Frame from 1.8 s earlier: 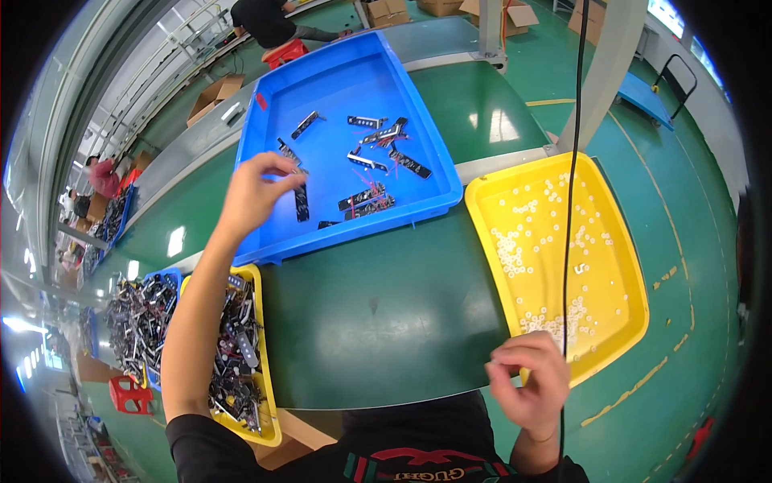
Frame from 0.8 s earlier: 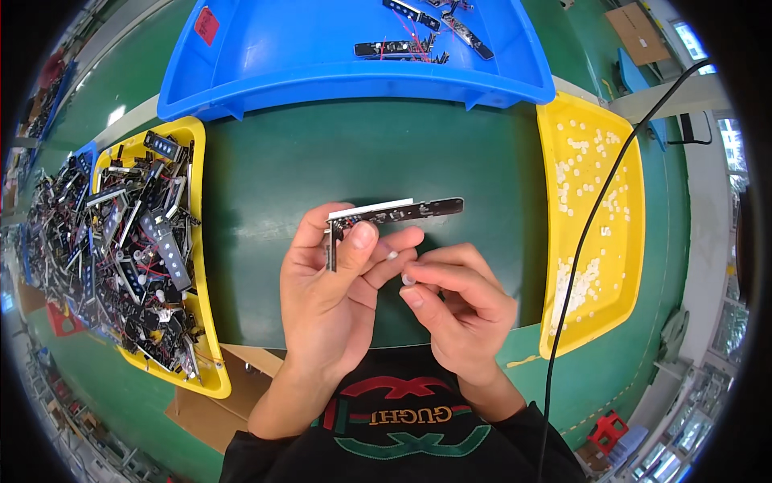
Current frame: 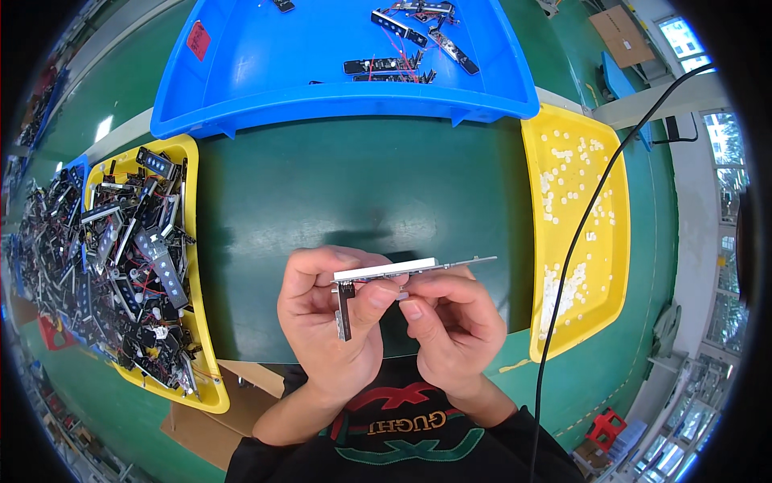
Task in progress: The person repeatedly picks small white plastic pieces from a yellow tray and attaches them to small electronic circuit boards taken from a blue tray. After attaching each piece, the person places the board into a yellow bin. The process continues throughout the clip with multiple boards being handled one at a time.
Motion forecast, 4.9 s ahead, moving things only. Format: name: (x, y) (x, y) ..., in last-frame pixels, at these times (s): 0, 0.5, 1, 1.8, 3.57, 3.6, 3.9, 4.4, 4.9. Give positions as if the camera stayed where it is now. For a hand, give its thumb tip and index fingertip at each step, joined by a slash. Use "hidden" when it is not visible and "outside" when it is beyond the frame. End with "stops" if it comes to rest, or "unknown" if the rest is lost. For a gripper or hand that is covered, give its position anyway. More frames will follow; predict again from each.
black circuit board with wires: (401, 268) (397, 263) (413, 279) (51, 253) hidden hidden hidden hidden hidden
black circuit board with wires: (376, 65) (376, 65) hidden hidden (319, 28) (316, 22) (210, 74) (303, 227) (393, 259)
black circuit board with wires: hidden hidden hidden hidden hidden hidden hidden (337, 261) (421, 258)
small white plastic cap: hidden hidden hidden hidden hidden hidden hidden (523, 304) (435, 284)
left hand: (387, 290)/(341, 261) (381, 288)/(346, 266) (383, 322)/(363, 296) (51, 279)/(32, 250) (304, 43)/(309, 27) (292, 38)/(295, 24) (197, 98)/(199, 64) (317, 246)/(286, 194) (403, 274)/(395, 229)
right hand: (401, 305)/(412, 285) (413, 285)/(414, 268) (425, 296)/(419, 291) (352, 337)/(345, 325) (542, 287)/(551, 286) (543, 287)/(553, 287) (557, 284)/(569, 282) (520, 310)/(538, 304) (437, 294)/(447, 276)

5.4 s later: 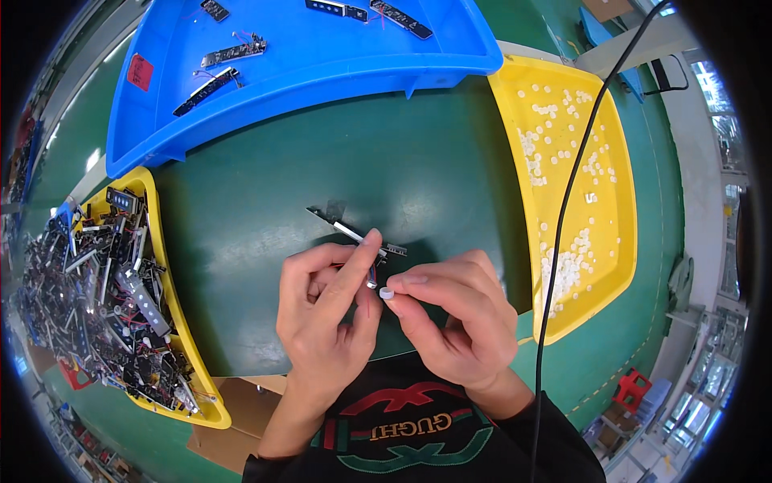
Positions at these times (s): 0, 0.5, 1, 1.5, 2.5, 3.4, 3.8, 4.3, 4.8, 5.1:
black circuit board with wires: (369, 272) (362, 269) (363, 266) (284, 271) (279, 232) (351, 291) (357, 290) (349, 290) (341, 280) (319, 275)
black circuit board with wires: (344, 228) (342, 230) (336, 228) (333, 255) (315, 253) (417, 280) (427, 315) (406, 329) (405, 327) (421, 311)
small white plastic cap: (386, 292) (396, 284) (304, 284) (218, 280) (253, 251) (280, 285) (293, 289) (295, 257) (296, 251) (290, 227)
left hand: (362, 279)/(377, 237) (372, 284)/(391, 252) (361, 277)/(358, 233) (279, 272)/(286, 238) (257, 251)/(295, 213) (377, 335)/(364, 247) (356, 312)/(359, 245) (356, 318)/(343, 261) (341, 286)/(340, 258) (325, 276)/(322, 242)
right hand: (394, 297)/(407, 278) (398, 288)/(410, 268) (406, 289)/(416, 277) (567, 233)/(566, 209) (456, 276)/(453, 260) (460, 269)/(452, 274) (461, 308)/(465, 299) (426, 363)/(447, 342) (425, 359)/(439, 339) (436, 348)/(456, 326)

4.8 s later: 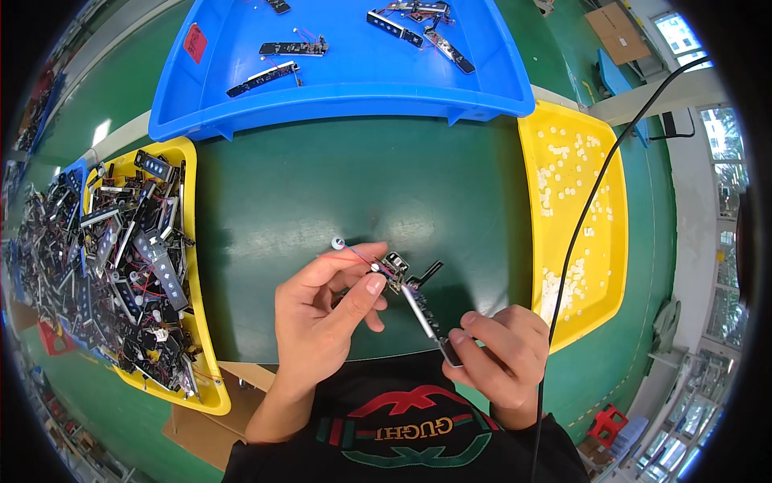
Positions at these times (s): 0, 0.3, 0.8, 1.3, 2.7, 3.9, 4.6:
black circuit board with wires: (376, 275) (356, 268) (365, 269) (357, 265) (372, 284) (149, 386) hidden
black circuit board with wires: (429, 322) (444, 310) (411, 317) (402, 318) (412, 286) (219, 401) hidden
small white plastic cap: (338, 243) (334, 220) (329, 224) (322, 217) (323, 264) hidden hidden
left hand: (376, 280)/(378, 255) (362, 270)/(363, 238) (396, 282)/(364, 241) (396, 274)/(357, 241) (409, 293)/(353, 264) (181, 344)/(141, 344) (87, 173)/(96, 164)
right hand: (444, 353)/(460, 334) (454, 344)/(475, 324) (415, 339)/(431, 339) (406, 337)/(418, 337) (428, 293)/(437, 274) (527, 288)/(529, 279) (571, 279)/(574, 272)

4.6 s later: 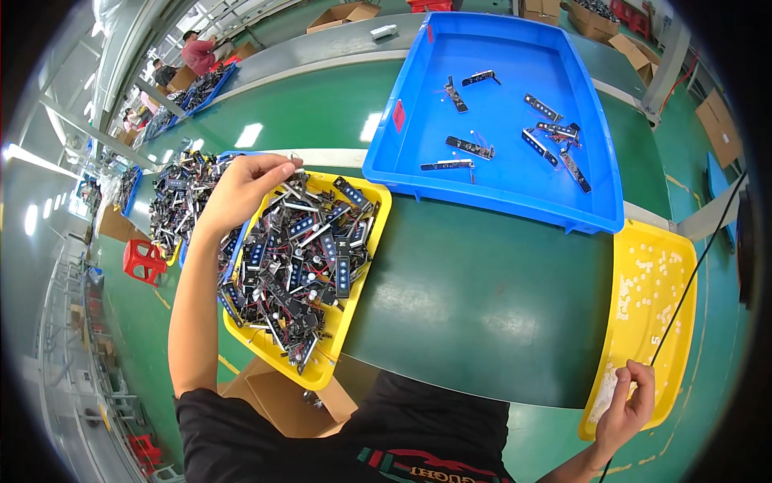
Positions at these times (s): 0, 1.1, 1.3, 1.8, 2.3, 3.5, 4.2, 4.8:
black circuit board with wires: (446, 164) (439, 160) (439, 146) (484, 372) (473, 413) (456, 318) (444, 337) (459, 334)
left hand: (292, 172)/(296, 169) (431, 169)/(443, 149) (433, 155)/(445, 138) (482, 340)/(488, 315) (459, 440)/(484, 431) (473, 348)/(473, 322) (489, 356)/(455, 336) (499, 351)/(473, 335)
right hand: (626, 371)/(629, 365) (599, 389)/(607, 383) (608, 385)/(615, 384) (579, 384)/(595, 374) (519, 336)/(530, 327) (496, 356)/(507, 342) (493, 370)/(510, 353) (500, 360)/(514, 346)

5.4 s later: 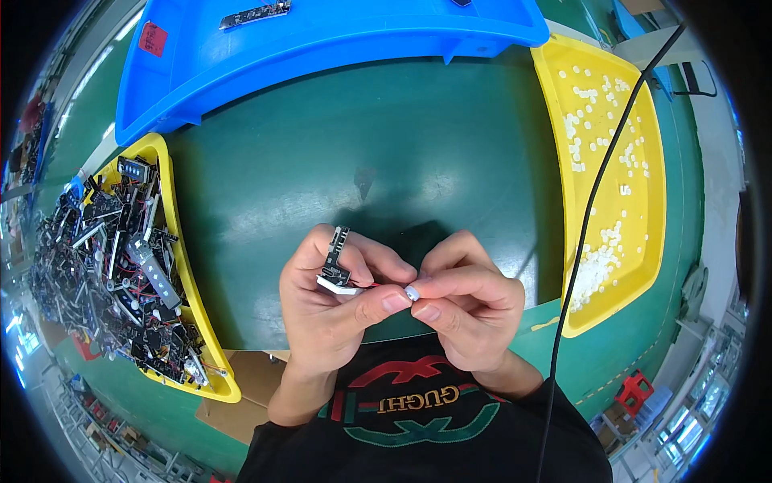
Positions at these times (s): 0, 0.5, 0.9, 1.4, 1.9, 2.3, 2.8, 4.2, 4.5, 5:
black circuit board with wires: (335, 277) (308, 288) (133, 364) (88, 292) hidden hidden hidden hidden hidden hidden
black circuit board with wires: (255, 14) (255, 14) (255, 14) (255, 14) (255, 14) (280, 22) (200, 197) (357, 279) (364, 279) (363, 274)
small white plastic cap: (411, 292) (286, 325) (186, 343) hidden hidden hidden hidden hidden hidden hidden
left hand: (404, 296)/(354, 280) (385, 297)/(322, 286) (182, 335)/(138, 357) (92, 285)/(87, 280) (168, 60)/(169, 35) (276, 34)/(290, 6) (121, 140)/(230, 106) (428, 292)/(401, 257) (438, 292)/(411, 257) (426, 276)/(395, 256)
right hand: (407, 313)/(412, 288) (417, 322)/(414, 297) (611, 237)/(617, 205) (601, 217)/(602, 208) (440, 305)/(432, 306) (409, 307)/(401, 296) (421, 304)/(419, 291) (442, 286)/(452, 272) (444, 291)/(463, 276) (441, 303)/(450, 298)

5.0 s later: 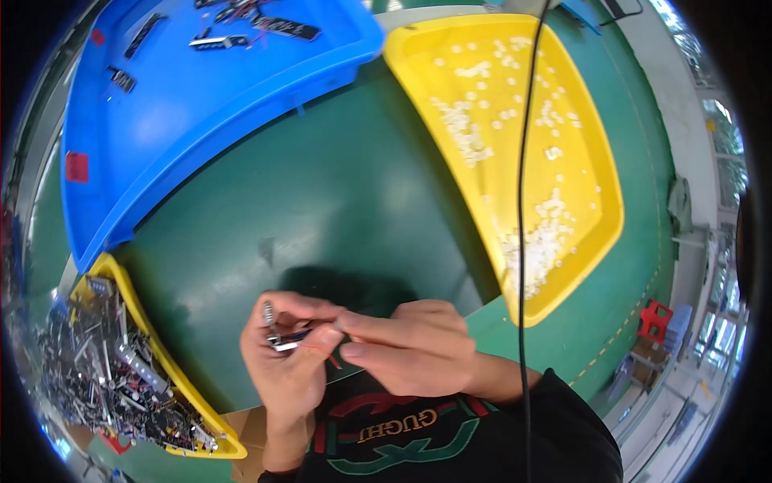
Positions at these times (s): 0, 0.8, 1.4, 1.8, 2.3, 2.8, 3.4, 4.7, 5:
black circuit board with wires: (281, 337) (79, 396) hidden hidden hidden hidden hidden hidden hidden
black circuit board with wires: (122, 80) (122, 80) (122, 80) (122, 80) (121, 72) (67, 120) (274, 321) (282, 354) (282, 357)
small white plastic cap: hidden hidden hidden hidden hidden hidden (343, 315) (344, 336) (337, 345)
left hand: (334, 324)/(305, 313) (90, 391)/(73, 383) (102, 404)/(70, 367) (81, 185)/(74, 182) (149, 59)/(120, 68) (60, 136)/(68, 102) (285, 307)/(257, 276) (328, 348)/(289, 335) (337, 353)/(287, 344)
right hand: (362, 341)/(358, 341) (552, 211)/(552, 189) (575, 203)/(576, 203) (364, 343)/(367, 347) (325, 347)/(331, 345) (327, 351)/(327, 345) (349, 324)/(342, 309) (347, 331)/(346, 317) (340, 338)/(335, 322)

